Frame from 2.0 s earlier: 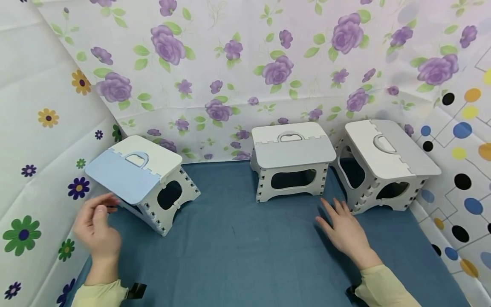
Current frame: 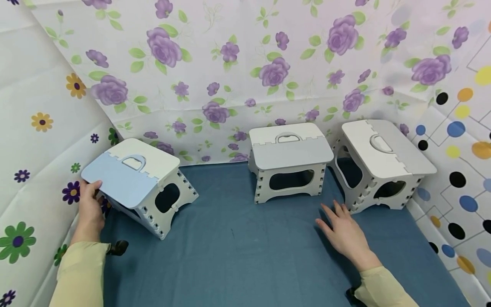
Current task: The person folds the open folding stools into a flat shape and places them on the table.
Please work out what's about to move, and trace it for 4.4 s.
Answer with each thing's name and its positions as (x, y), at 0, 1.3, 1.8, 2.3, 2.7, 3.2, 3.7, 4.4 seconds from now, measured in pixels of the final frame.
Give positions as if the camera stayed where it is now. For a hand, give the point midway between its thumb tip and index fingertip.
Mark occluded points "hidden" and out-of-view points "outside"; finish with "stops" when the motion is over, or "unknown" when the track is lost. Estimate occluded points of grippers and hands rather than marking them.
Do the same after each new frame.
blue and white folding stool: (140, 185) (145, 190) (147, 193) (148, 196) (149, 198) (153, 203) (156, 206) (163, 212)
left hand: (96, 174) (104, 181) (107, 182) (109, 186) (110, 190) (113, 197) (116, 201) (123, 207)

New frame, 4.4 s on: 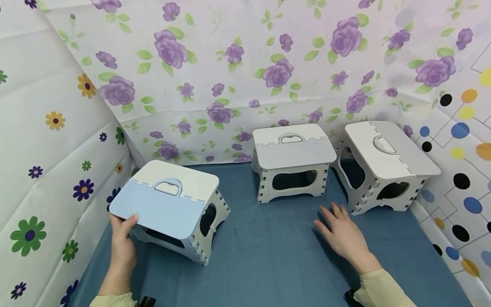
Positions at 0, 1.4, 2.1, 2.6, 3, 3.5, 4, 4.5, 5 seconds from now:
blue and white folding stool: (168, 210) (202, 213) (212, 216) stops
left hand: (130, 205) (165, 219) (180, 230) (188, 244) stops
right hand: (313, 213) (310, 215) (305, 216) (287, 220) (272, 231) (264, 235) (257, 238) (252, 240) (251, 241)

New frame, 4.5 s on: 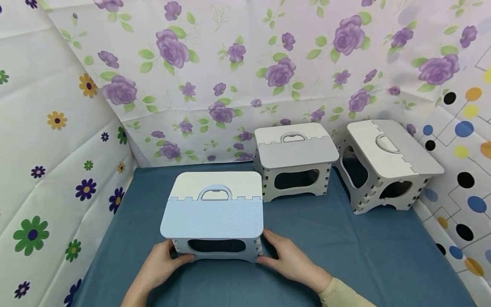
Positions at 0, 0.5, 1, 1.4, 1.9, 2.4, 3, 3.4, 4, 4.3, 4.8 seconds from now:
right hand: (255, 240) (253, 241) (249, 241) (247, 241) (247, 241) (247, 242) (245, 244) stops

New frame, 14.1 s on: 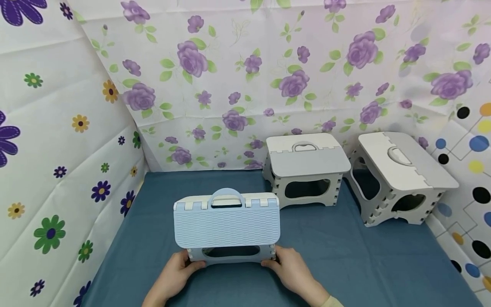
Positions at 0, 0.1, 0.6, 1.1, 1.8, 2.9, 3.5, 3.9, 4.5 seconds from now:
left hand: (205, 254) (206, 254) (205, 250) (205, 250) (205, 250) (201, 243) (203, 245) stops
right hand: (257, 255) (257, 255) (258, 253) (258, 253) (258, 253) (267, 252) (263, 242) (262, 248) (261, 248)

